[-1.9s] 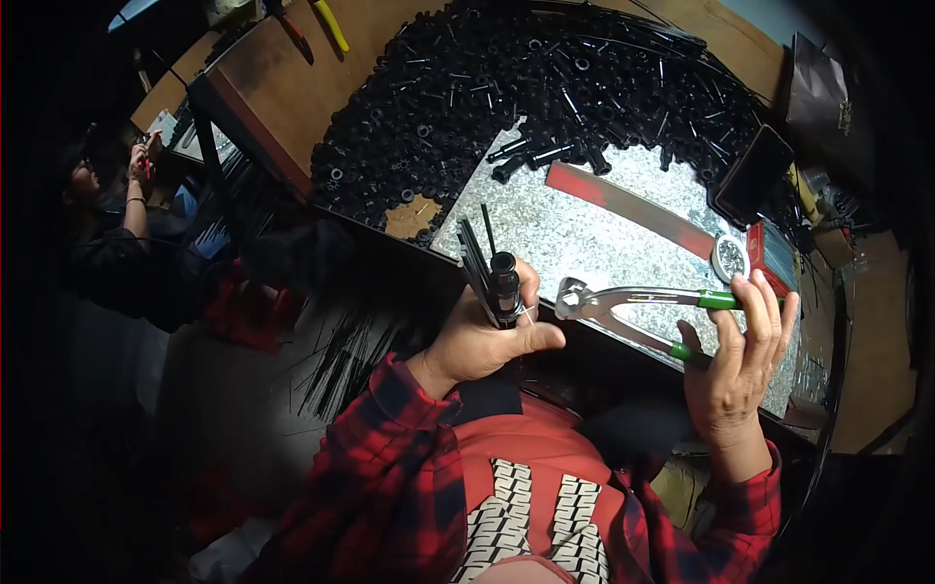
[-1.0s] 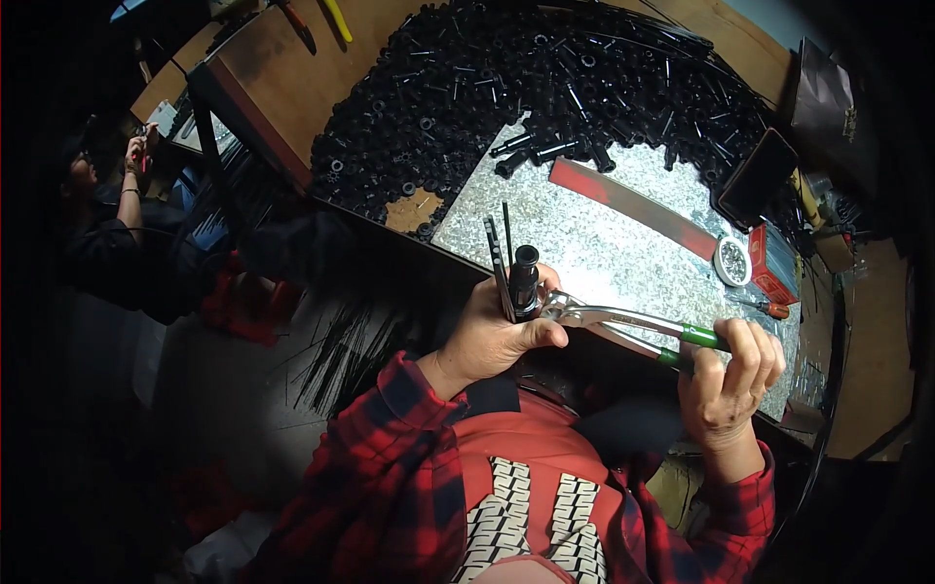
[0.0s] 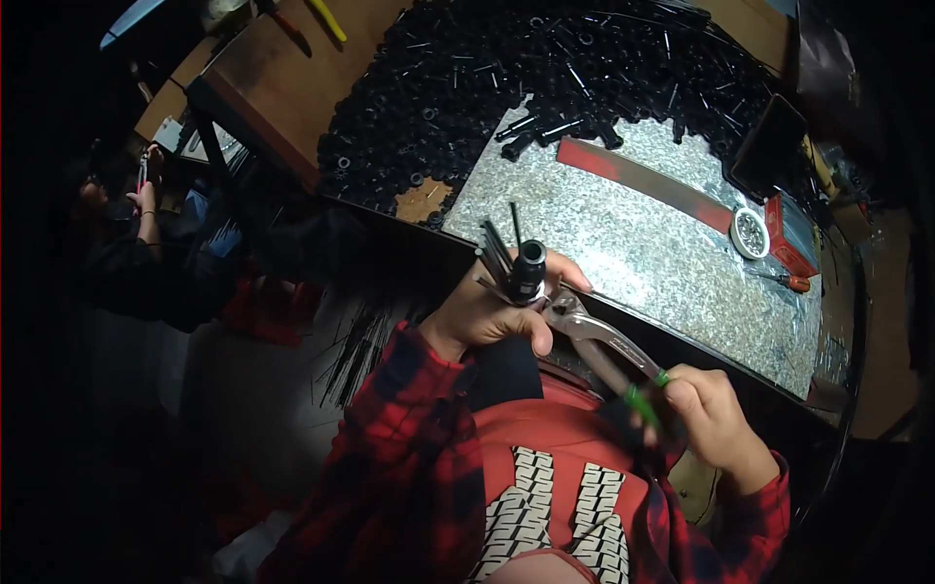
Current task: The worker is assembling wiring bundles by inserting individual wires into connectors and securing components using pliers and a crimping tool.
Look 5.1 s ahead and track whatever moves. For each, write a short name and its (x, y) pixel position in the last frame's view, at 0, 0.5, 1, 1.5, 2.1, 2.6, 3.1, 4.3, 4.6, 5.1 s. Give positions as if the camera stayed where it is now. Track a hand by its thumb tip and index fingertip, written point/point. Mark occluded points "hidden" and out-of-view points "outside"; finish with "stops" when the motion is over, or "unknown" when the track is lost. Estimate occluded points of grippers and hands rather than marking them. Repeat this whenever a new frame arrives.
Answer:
green-handled pincers: (606, 350) (617, 357) (634, 323) (610, 335) (681, 266) (711, 199) (719, 182) (553, 300) (571, 279) (560, 281)
bundle of black ribs with tubular runner: (516, 270) (540, 270) (561, 274) (534, 271) (544, 277) (506, 307) (509, 301) (510, 302) (499, 285) (489, 281)
left hand: (541, 357)/(578, 278) (565, 359)/(588, 297) (595, 348)/(592, 299) (579, 346)/(573, 298) (592, 331)/(584, 280) (574, 364)/(569, 284) (580, 359)/(573, 277) (574, 362)/(576, 279) (563, 356)/(562, 276) (552, 357)/(564, 288)
right hand: (657, 394)/(649, 401) (665, 392)/(660, 404) (689, 363)/(666, 296) (629, 378)/(631, 349) (707, 296)/(710, 290) (736, 231)/(742, 233) (746, 226)/(747, 224) (569, 326)/(579, 308) (563, 319)/(574, 302) (552, 319)/(565, 300)

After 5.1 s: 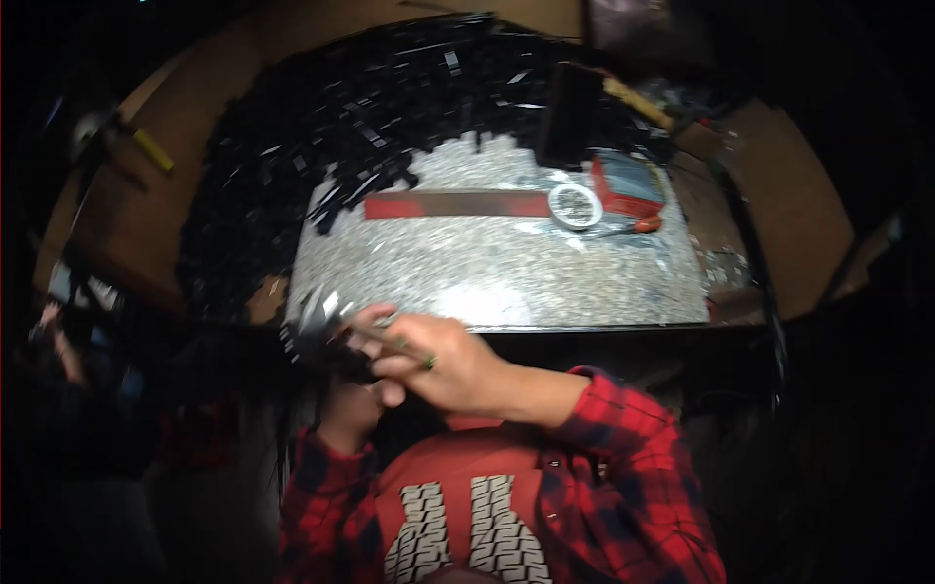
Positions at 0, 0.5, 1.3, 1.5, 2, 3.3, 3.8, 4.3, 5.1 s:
green-handled pincers: (373, 336) (415, 363) (428, 358) (425, 360) (415, 368) (455, 302) stops
bundle of black ribs with tubular runner: (324, 355) (316, 348) (365, 337) (366, 338) (349, 344) (229, 342) (564, 339) (450, 337) (445, 339)
left hand: (395, 401)/(398, 334) (371, 397)/(377, 321) (420, 376)/(410, 332) (420, 379)/(408, 333) (412, 395)/(403, 324) (199, 350)/(255, 306) (397, 350)/(483, 393) (370, 303)/(334, 203) (426, 276)/(420, 260)
right hand: (387, 367)/(391, 347) (507, 374)/(447, 323) (510, 348)/(458, 309) (514, 347)/(453, 310) (509, 374)/(449, 320) (486, 409)/(463, 392) (577, 346)/(560, 322) (435, 406)/(452, 391) (473, 287)/(496, 286)

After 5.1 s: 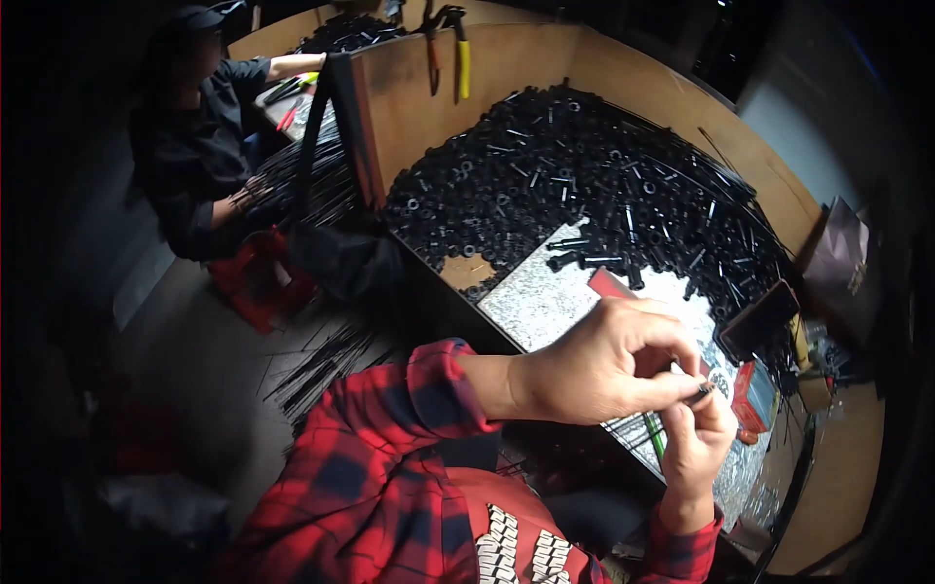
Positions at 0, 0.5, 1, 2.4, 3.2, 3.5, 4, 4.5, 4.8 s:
bundle of black ribs with tubular runner: (637, 426) (643, 407) (630, 413) (614, 386) (615, 388) (612, 390) (616, 394) (613, 411) (619, 419)
black round plastic cap: hidden hidden hidden (631, 297) (643, 312) (646, 316) (648, 319) (649, 350) (662, 360)
left hand: (683, 387)/(689, 376) (555, 253)/(556, 236) (498, 272)/(497, 260) (621, 306)/(642, 280) (628, 322)/(648, 301) (636, 337)/(654, 310) (637, 326)/(653, 311) (630, 347)/(645, 337) (647, 361)/(674, 347)
right hand: (663, 404)/(677, 413) (689, 373)/(692, 363) (691, 365)/(692, 371) (641, 349)/(639, 341) (644, 350)/(642, 345) (641, 350)/(642, 346) (638, 352)/(633, 343) (639, 366)/(620, 371) (643, 389)/(602, 372)

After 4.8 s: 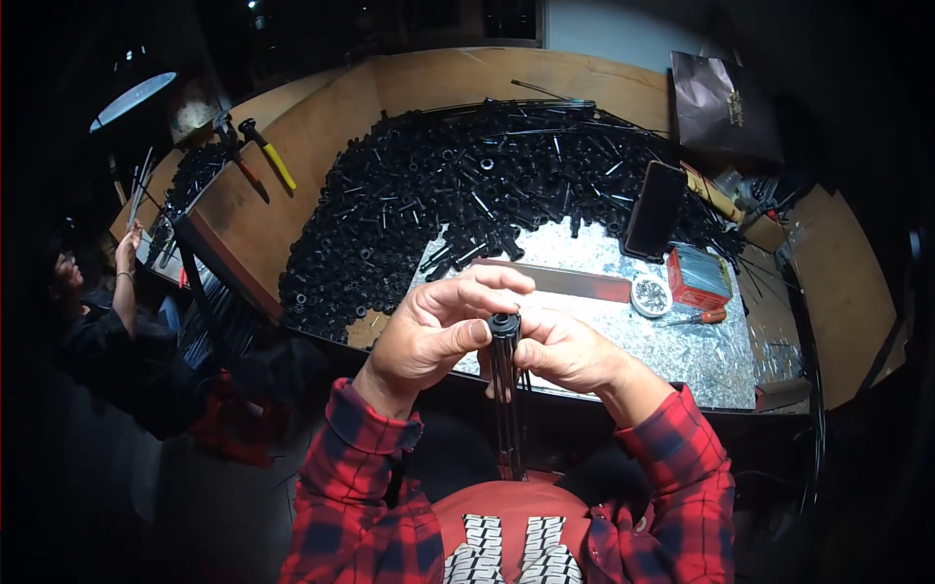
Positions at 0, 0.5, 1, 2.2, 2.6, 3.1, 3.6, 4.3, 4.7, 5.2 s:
green-handled pincers: (615, 363) (615, 363) (615, 363) (575, 334) (554, 347) (558, 356) (564, 378) (547, 400) (538, 420) (532, 418)
bundle of black ribs with tubular runner: (505, 391) (517, 370) (492, 371) (429, 361) (451, 382) (482, 390) (490, 392) (478, 406) (470, 414) (464, 412)
black round plastic cap: (503, 323) (495, 298) (483, 324) (424, 344) (449, 373) (477, 382) (481, 389) (470, 403) (462, 409) (455, 407)
left hand: (485, 332)/(510, 304) (513, 317)/(493, 270) (489, 341)/(496, 314) (446, 335)/(441, 334) (477, 366)/(465, 364) (530, 410)/(497, 347) (530, 407)/(512, 382) (523, 428)/(504, 399) (503, 445)/(501, 404) (491, 445)/(495, 405)
right hand: (517, 353)/(484, 356) (506, 338)/(518, 335) (494, 351)/(504, 360) (593, 368)/(610, 364) (575, 383)/(598, 379) (594, 347)/(598, 328) (601, 372)/(606, 363) (577, 399)/(597, 398) (575, 429)/(584, 417) (567, 453)/(566, 414)

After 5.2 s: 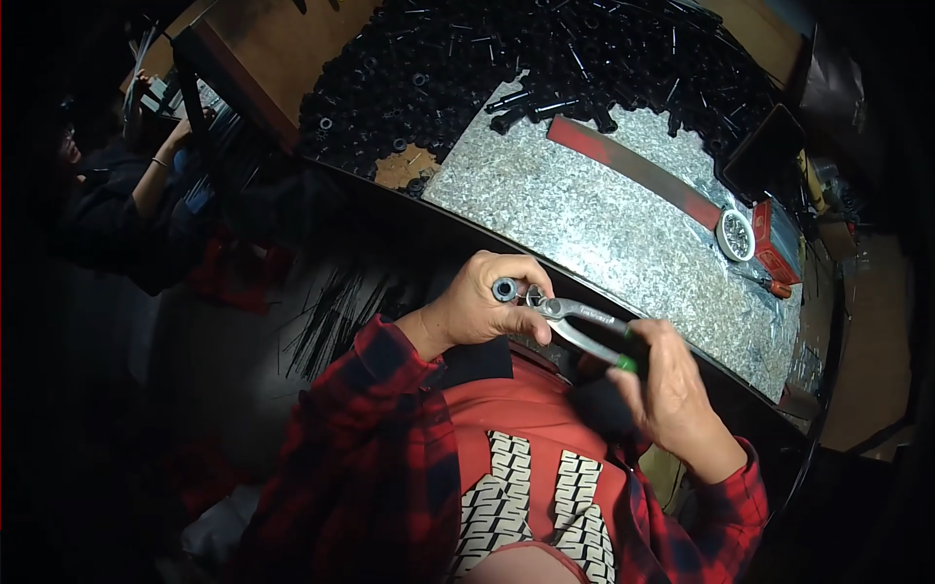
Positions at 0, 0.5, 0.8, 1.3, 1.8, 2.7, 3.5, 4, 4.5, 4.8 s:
green-handled pincers: (589, 327) (594, 324) (593, 366) (593, 331) (603, 323) (712, 202) (678, 290) (673, 288) (673, 298) (630, 277)
bundle of black ribs with tubular runner: (514, 298) (515, 290) (529, 304) (529, 300) (525, 295) (520, 325) (544, 304) (536, 304) (531, 305) (517, 305)
black round plastic cap: (504, 289) (507, 282) (522, 296) (522, 290) (518, 285) (519, 317) (541, 297) (533, 297) (529, 296) (514, 296)
left hand: (543, 355)/(551, 297) (540, 361)/(553, 294) (544, 376)/(562, 321) (557, 372)/(561, 289) (566, 347)/(558, 271) (569, 388)/(562, 283) (589, 359)/(570, 247) (582, 358)/(565, 245) (579, 359)/(562, 246) (558, 369)/(552, 244)
right hand: (615, 383)/(631, 337) (621, 375)/(640, 333) (608, 423)/(611, 403) (629, 379)/(606, 340) (616, 344)/(630, 336) (741, 236)/(744, 229) (567, 305)/(571, 293) (554, 306)/(556, 298) (549, 313)/(555, 307) (540, 321)/(554, 300)

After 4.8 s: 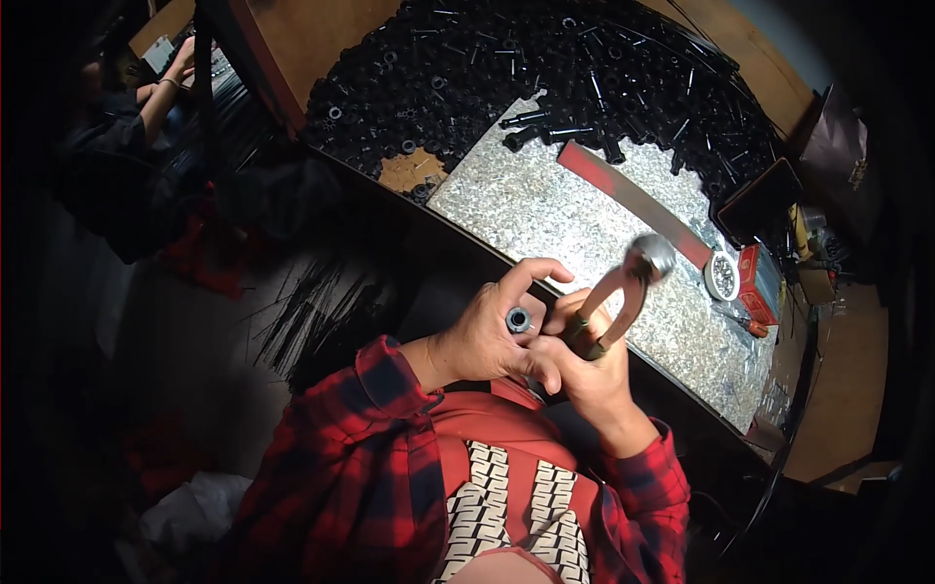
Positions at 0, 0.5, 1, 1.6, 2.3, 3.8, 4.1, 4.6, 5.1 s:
green-handled pincers: (614, 304) (563, 348) (584, 348) (578, 350) (558, 373) (633, 288) stops
bundle of black ribs with tubular runner: (519, 327) (496, 308) (516, 315) (513, 313) (502, 320) hidden hidden hidden hidden
black round plastic cap: (517, 318) (487, 298) (509, 307) (508, 302) (496, 310) hidden hidden hidden hidden
left hand: (555, 393)/(557, 271) (534, 364)/(532, 263) (565, 375)/(557, 283) (562, 370)/(552, 273) (547, 362)/(556, 289) (390, 251)/(392, 228) (432, 281)/(449, 259) (451, 290)/(458, 276) (456, 294)/(464, 278)
right hand: (538, 344)/(553, 325) (612, 387)/(596, 325) (629, 373)/(616, 322) (621, 386)/(612, 323) (602, 413)/(585, 349) (784, 434)/(795, 434) (789, 427)/(798, 422) (780, 443)/(782, 451) (798, 447)/(798, 453)

